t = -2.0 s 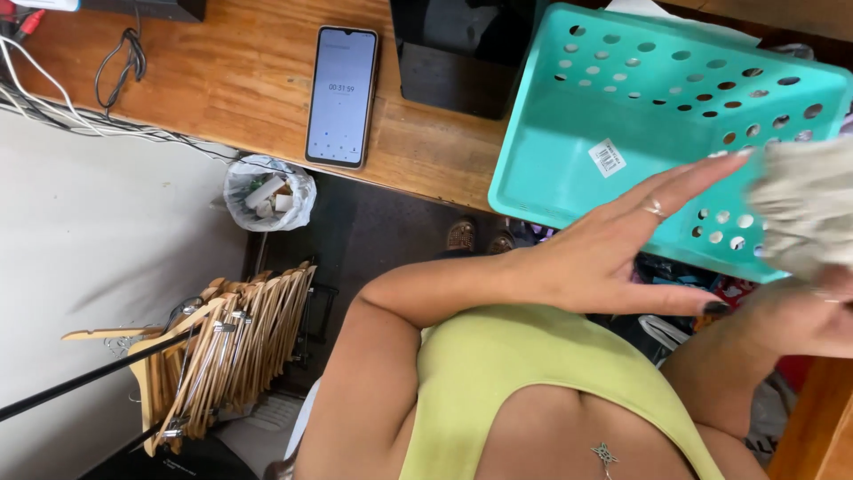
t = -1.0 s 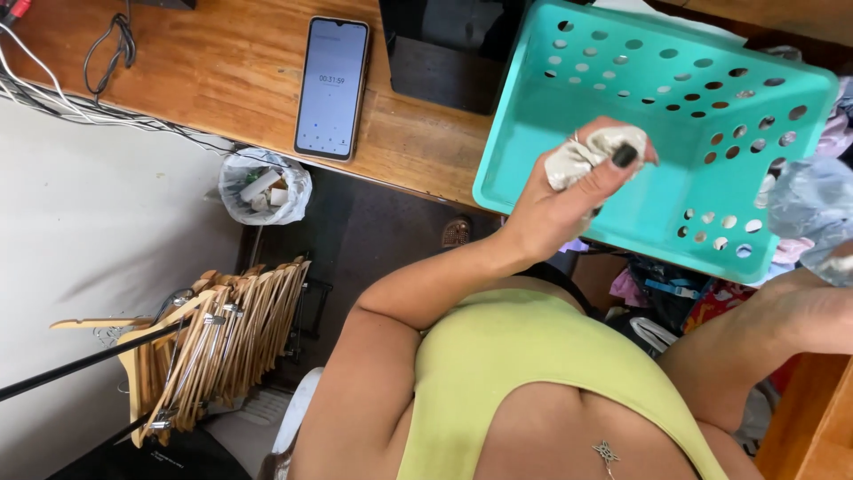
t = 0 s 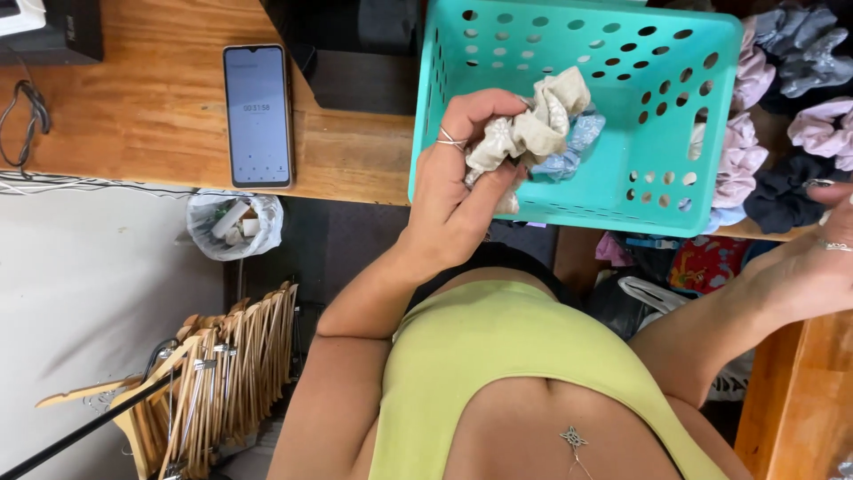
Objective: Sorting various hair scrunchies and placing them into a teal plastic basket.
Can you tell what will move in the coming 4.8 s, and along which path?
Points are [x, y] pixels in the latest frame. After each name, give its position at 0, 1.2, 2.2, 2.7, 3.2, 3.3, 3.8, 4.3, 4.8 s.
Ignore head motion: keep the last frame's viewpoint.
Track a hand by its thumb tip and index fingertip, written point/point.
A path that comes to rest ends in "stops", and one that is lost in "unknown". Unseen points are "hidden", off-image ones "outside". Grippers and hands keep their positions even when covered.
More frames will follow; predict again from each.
beige satin scrunchie: [530, 131] [502, 120] [476, 97] [466, 89] stops
pale pink scrunchie: [740, 160] [773, 141] [518, 108] [509, 83] [494, 99] stops
cream scrunchie: hidden hidden hidden hidden hidden hidden [756, 133] [747, 155] [637, 176]
left hand: [508, 163]/[519, 113] [486, 145]/[513, 103] [497, 121]/[492, 122] [484, 147]/[505, 105] [545, 145]/[562, 142] [548, 149]/[562, 144] [542, 153]/[556, 162] [660, 235]/[672, 133] [593, 170]/[595, 155]
right hand: outside/[822, 204] [792, 168]/[799, 149] [643, 185]/[644, 170] [708, 171]/[699, 157] unknown

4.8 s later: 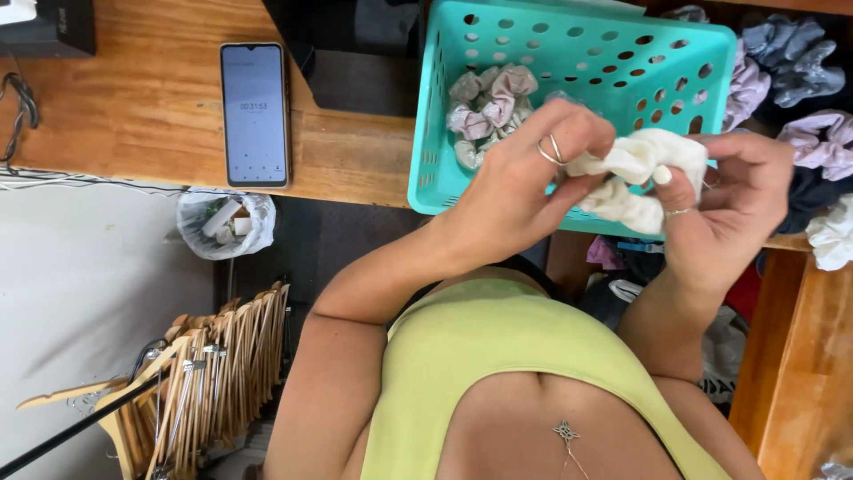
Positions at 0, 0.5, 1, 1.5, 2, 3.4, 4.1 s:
cream scrunchie: [640, 176] [521, 164] [578, 157] [540, 164] stops
light blue patterned scrunchie: [724, 180] [724, 180] [724, 180] [733, 152] outside [614, 164] [614, 164]
pink patterned scrunchie: [746, 87] [746, 87] [746, 87] [746, 87] [746, 87] [746, 87] [834, 64]
left hand: [598, 169]/[602, 153] [477, 157]/[513, 152] [486, 154]/[501, 151] [447, 150]/[476, 152] [457, 150]/[488, 152] [600, 245]/[594, 164] [569, 206]/[564, 106]
right hand: [664, 167]/[713, 150] [756, 154]/[768, 160] [806, 195]/[816, 183] [675, 195]/[693, 181] outside [755, 120]/[758, 79] [831, 119]/[842, 102]

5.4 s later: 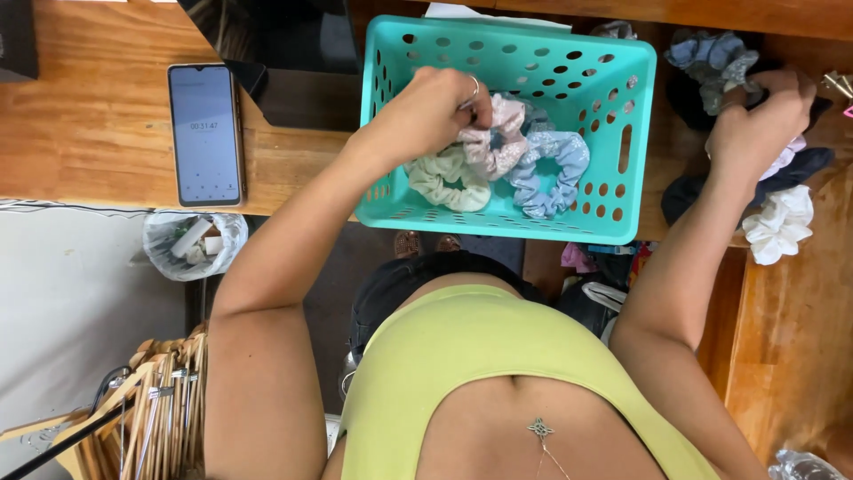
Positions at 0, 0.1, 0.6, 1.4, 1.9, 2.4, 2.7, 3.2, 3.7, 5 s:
pink patterned scrunchie: [493, 137] [491, 149] [495, 154] [499, 137] stops
gray sparkly scrunchies: [714, 64] [728, 69] [753, 119] [552, 126] [549, 124] [562, 121] stops
light pink floral scrunchie: [784, 152] [784, 152] [784, 152] [784, 152] [784, 152] [784, 152] [766, 142] [745, 105] [538, 172] [444, 141]
left hand: [461, 109]/[480, 128] [455, 136]/[488, 141] [448, 139]/[471, 148] [508, 117]/[524, 56] [487, 165]/[496, 153] [526, 220]/[514, 158] [531, 218]/[519, 164] [539, 204]/[528, 111] [485, 167]/[466, 109] [422, 178]/[432, 185]
right hand: [746, 98]/[753, 81] [758, 95]/[775, 83] [811, 133]/[841, 123] [605, 99]/[593, 83] [617, 122]/[596, 121] [696, 96]/[692, 75] [708, 174]/[749, 138] [768, 150]/[776, 139] [626, 166]/[627, 156] [637, 108]/[642, 126]

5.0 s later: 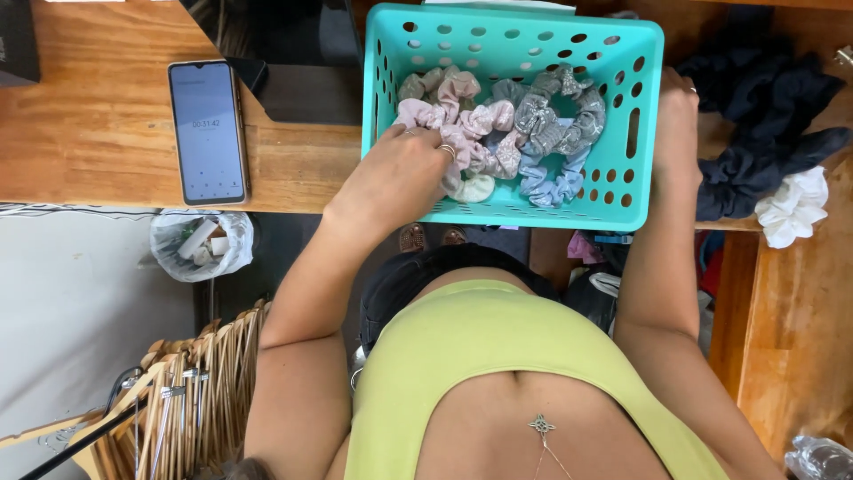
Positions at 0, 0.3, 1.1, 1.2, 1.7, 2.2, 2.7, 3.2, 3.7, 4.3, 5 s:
light pink floral scrunchie: [440, 133] [444, 132] [422, 134] stops
taupe sparkly scrunchie: hidden hidden [563, 156] [555, 144] [527, 172] stops
black scrunchie: [720, 77] [720, 77] [720, 77] [720, 77] [720, 77] [720, 77] [720, 77] [712, 68] [707, 101] [562, 119] [528, 89]
left hand: [419, 172]/[430, 179] [423, 162]/[452, 150] [532, 168]/[542, 93] [527, 152]/[522, 106] [465, 176]/[486, 182] [532, 213]/[539, 193] [513, 240]/[515, 234] [502, 225]/[505, 223] [524, 190]/[514, 106] [490, 132]/[504, 139] [520, 209]/[518, 109]
right hand: [637, 94]/[642, 112] [638, 102]/[649, 113] [599, 153]/[613, 121] [592, 145]/[620, 120] [650, 116]/[654, 105] [740, 109]/[749, 140] [763, 108]/[769, 92] [685, 91]/[698, 76] [759, 125]/[788, 109] [607, 132]/[614, 143] [572, 68]/[553, 45]

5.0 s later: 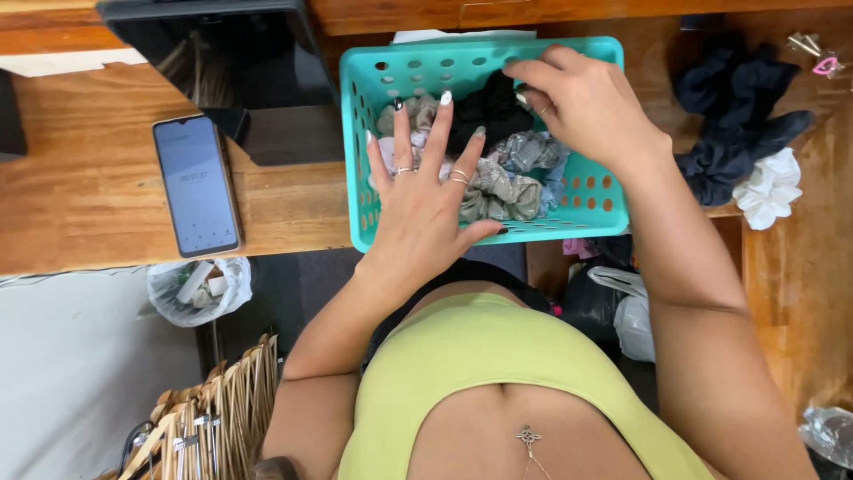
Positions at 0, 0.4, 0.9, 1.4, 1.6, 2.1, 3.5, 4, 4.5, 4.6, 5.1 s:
black scrunchie: [706, 77] [695, 65] [687, 56] [705, 68] [622, 116] [499, 188] [395, 188] stops
black scrunchie: [760, 84] [742, 70] [729, 60] [766, 70] [686, 130] [615, 133] [556, 197] stops
charcoal black scrunchie: [709, 171] [709, 171] [709, 171] [709, 171] [709, 171] [709, 171] [709, 171] [687, 147] [500, 222] [488, 213] [409, 74]
left hand: [500, 226]/[484, 133] [490, 200]/[484, 180] [487, 190]/[483, 180] [493, 190]/[500, 168] [515, 192]/[521, 150] [466, 185]/[473, 133] [490, 202]/[459, 151] [501, 214]/[493, 160] [489, 219]/[480, 146] [457, 204]/[436, 172] [484, 204]/[421, 130]
right hand: [532, 87]/[510, 67] [709, 71]/[711, 53] [698, 93]/[689, 70] [731, 127]/[748, 106] [665, 149]/[683, 144] [646, 162]/[648, 124] [669, 144]/[700, 95] [686, 167]/[681, 141] [552, 226]/[546, 208] [551, 208]/[555, 193] [663, 151]/[677, 118]

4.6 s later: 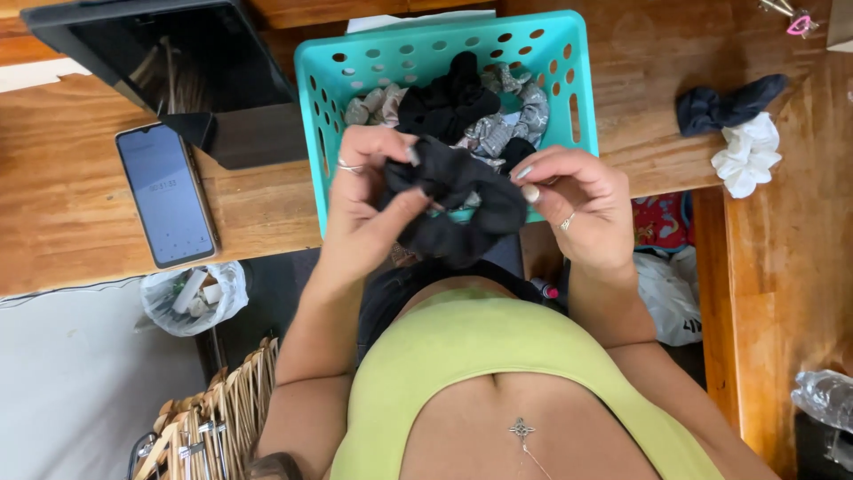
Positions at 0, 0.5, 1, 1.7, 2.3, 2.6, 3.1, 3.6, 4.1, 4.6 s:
charcoal black scrunchie: [457, 200] [370, 61] [378, 91] stops
charcoal black scrunchie: [728, 105] [728, 105] [717, 105] [517, 157] [529, 83] stops
white scrunchie: [746, 155] [746, 155] [746, 155] [746, 155] [746, 155] [746, 155] [745, 147] [532, 173] [481, 166] [472, 169]
left hand: [426, 193]/[402, 161] [461, 191]/[390, 119] [469, 195]/[389, 145] [483, 206]/[492, 140] [503, 256]/[489, 180] [507, 252]/[489, 171] [494, 216]/[482, 152] [477, 201]/[433, 105] [432, 175]/[437, 175] [419, 189]/[439, 186]
right hand: [526, 190]/[529, 174] [643, 124]/[655, 89] [699, 127]/[692, 106] [591, 136]/[589, 135] [567, 50]/[536, 41] [555, 62]/[548, 35] [695, 159]/[736, 129] [585, 182]/[598, 125] [526, 160]/[527, 135] [522, 160]/[525, 136]

